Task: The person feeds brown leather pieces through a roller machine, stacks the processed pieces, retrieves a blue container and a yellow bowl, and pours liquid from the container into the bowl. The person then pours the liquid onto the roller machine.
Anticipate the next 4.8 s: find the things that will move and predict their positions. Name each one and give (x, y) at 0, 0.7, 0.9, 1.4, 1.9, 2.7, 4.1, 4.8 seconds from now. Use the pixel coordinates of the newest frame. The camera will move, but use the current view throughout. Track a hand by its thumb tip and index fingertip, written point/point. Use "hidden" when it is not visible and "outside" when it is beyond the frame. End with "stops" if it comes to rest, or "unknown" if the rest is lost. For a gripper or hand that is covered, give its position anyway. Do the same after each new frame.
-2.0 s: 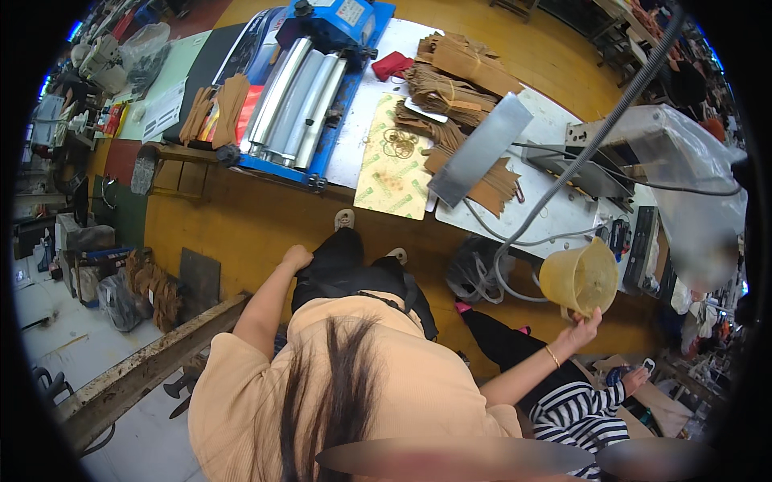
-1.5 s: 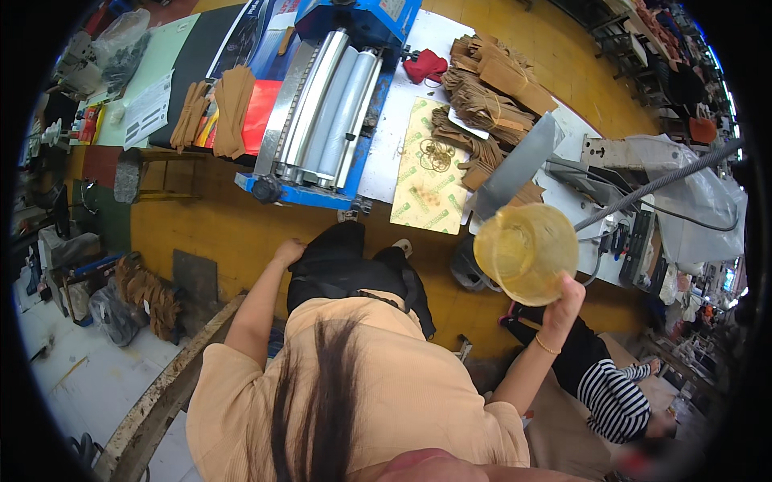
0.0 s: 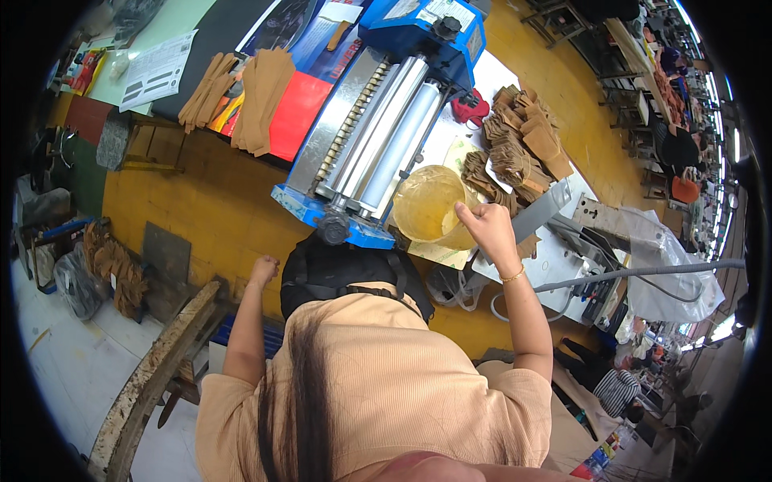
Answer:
translucent yellow plastic jug: (435, 207) (432, 208) (432, 207) (435, 204) (436, 200) (442, 193) (454, 164) (456, 160)
right hand: (458, 206)/(476, 226) (451, 202)/(476, 224) (452, 202)/(477, 223) (454, 201)/(477, 221) (456, 197)/(479, 219) (464, 194)/(482, 219) (473, 159)/(490, 183) (474, 153)/(492, 178)

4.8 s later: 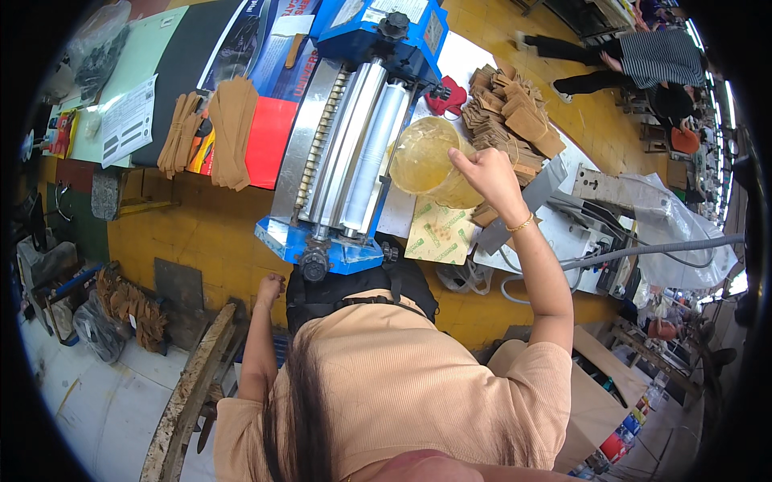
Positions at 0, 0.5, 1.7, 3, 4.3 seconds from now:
translucent yellow plastic jug: (434, 161) (437, 160) (441, 156) (482, 175) (441, 154)
right hand: (451, 152)/(475, 173) (464, 156)/(482, 183) (463, 148)/(482, 172) (519, 177)/(525, 205) (463, 153)/(485, 174)

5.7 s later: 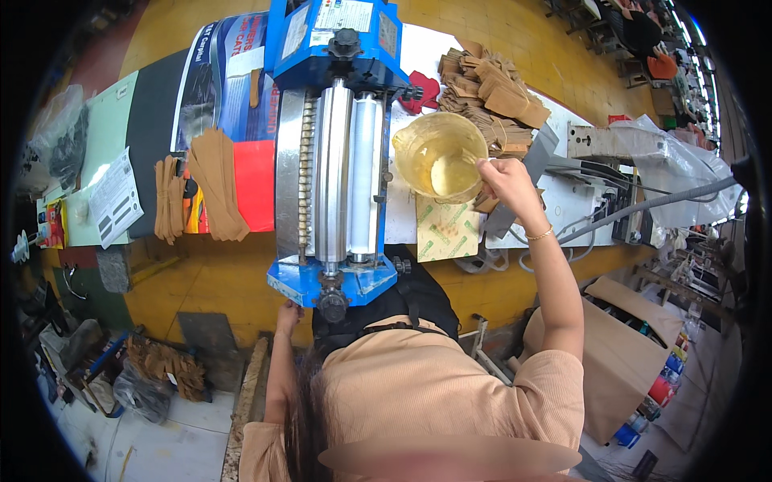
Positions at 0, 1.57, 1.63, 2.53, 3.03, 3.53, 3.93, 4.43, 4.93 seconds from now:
translucent yellow plastic jug: (442, 158) (536, 281) (534, 279) (462, 273) (408, 318) (294, 361) (187, 301) (194, 152) (241, 100)
left hand: (295, 298)/(301, 305) (374, 315)/(370, 316) (390, 313)/(385, 313) (461, 306)/(450, 295) (401, 348)/(393, 334) (273, 387)/(271, 382) (151, 317)/(154, 315) (156, 144)/(157, 147) (218, 85)/(214, 86)
right hand: (479, 162)/(488, 188) (562, 298)/(555, 309) (557, 295)/(551, 308) (483, 305)/(466, 307) (465, 333)/(458, 330) (437, 301)/(435, 295) (426, 293)/(429, 290) (405, 320)/(408, 321) (394, 321)/(397, 319)

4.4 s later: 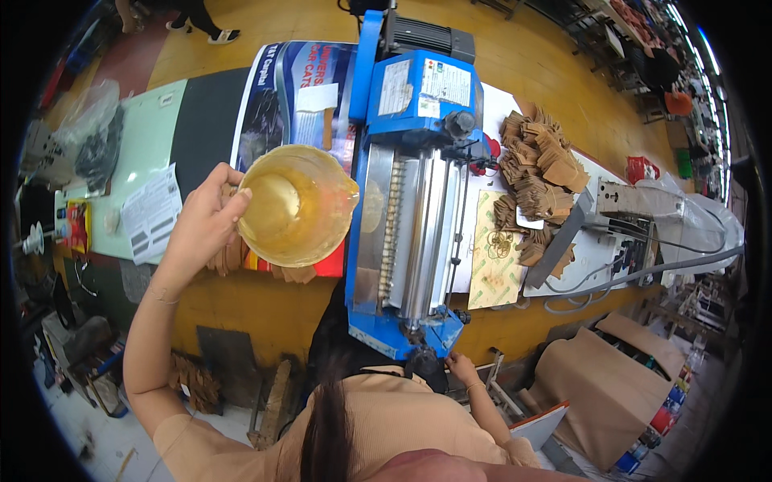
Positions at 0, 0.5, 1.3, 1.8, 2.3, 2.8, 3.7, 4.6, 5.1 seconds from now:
translucent yellow plastic jug: (293, 206) (342, 156) (356, 171) (365, 173) (369, 175) (372, 178) stops
left hand: (247, 191)/(244, 192) (319, 134)/(308, 131) (334, 169)/(317, 151) (352, 206)/(330, 148) (354, 213)/(335, 152) (359, 213)/(338, 154) (373, 211)/(347, 150) stops

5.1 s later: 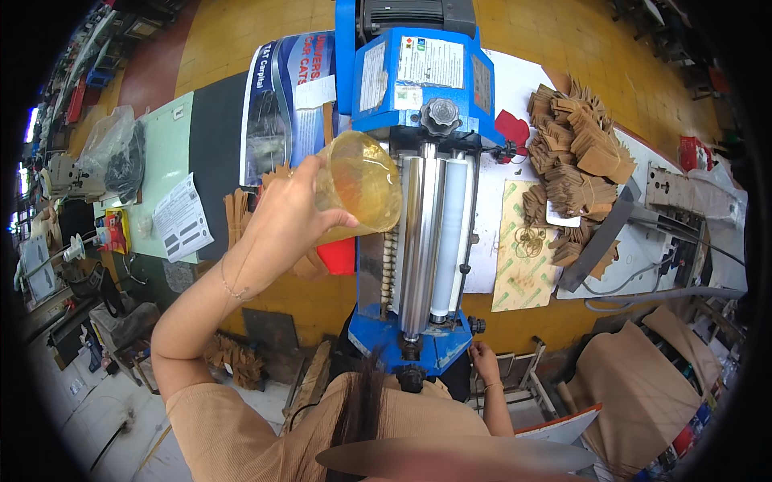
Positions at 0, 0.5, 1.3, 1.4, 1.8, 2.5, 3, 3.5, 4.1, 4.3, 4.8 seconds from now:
translucent yellow plastic jug: (352, 187) (343, 185) (333, 231) (331, 243) (320, 281) (330, 311) (333, 311) (333, 311) (330, 312) (330, 312) (335, 303)
left hand: (351, 223)/(321, 164) (317, 227)/(297, 173) (317, 269)/(291, 214) (317, 280)/(292, 223) (320, 317)/(299, 261) (338, 345)/(325, 289) (342, 342)/(333, 288) (340, 341)/(330, 289) (339, 341)/(328, 290) (337, 340)/(327, 289) (308, 325)/(296, 279)

